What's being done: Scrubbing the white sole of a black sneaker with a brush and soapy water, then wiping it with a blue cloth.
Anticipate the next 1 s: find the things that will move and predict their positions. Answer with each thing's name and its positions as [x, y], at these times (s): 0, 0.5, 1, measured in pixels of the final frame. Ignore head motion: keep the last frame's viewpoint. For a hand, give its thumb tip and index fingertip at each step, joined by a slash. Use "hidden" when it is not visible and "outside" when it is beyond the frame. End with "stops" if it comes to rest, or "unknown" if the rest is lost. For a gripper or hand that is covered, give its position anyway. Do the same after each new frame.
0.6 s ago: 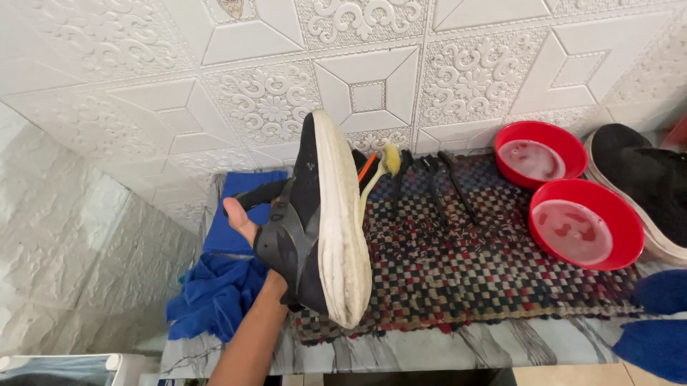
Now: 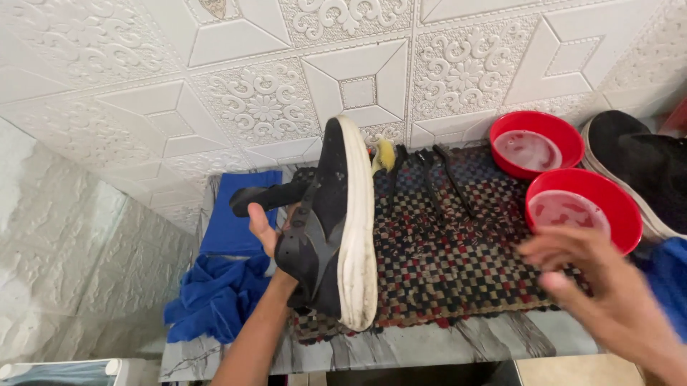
black sneaker with white sole: [331, 223] [355, 216] [381, 186]
left hand: [269, 211]/[345, 187] [294, 215]/[367, 203] [378, 221]/[355, 224]
right hand: [539, 281]/[537, 225] [386, 226]/[365, 198] [409, 199]/[393, 174]

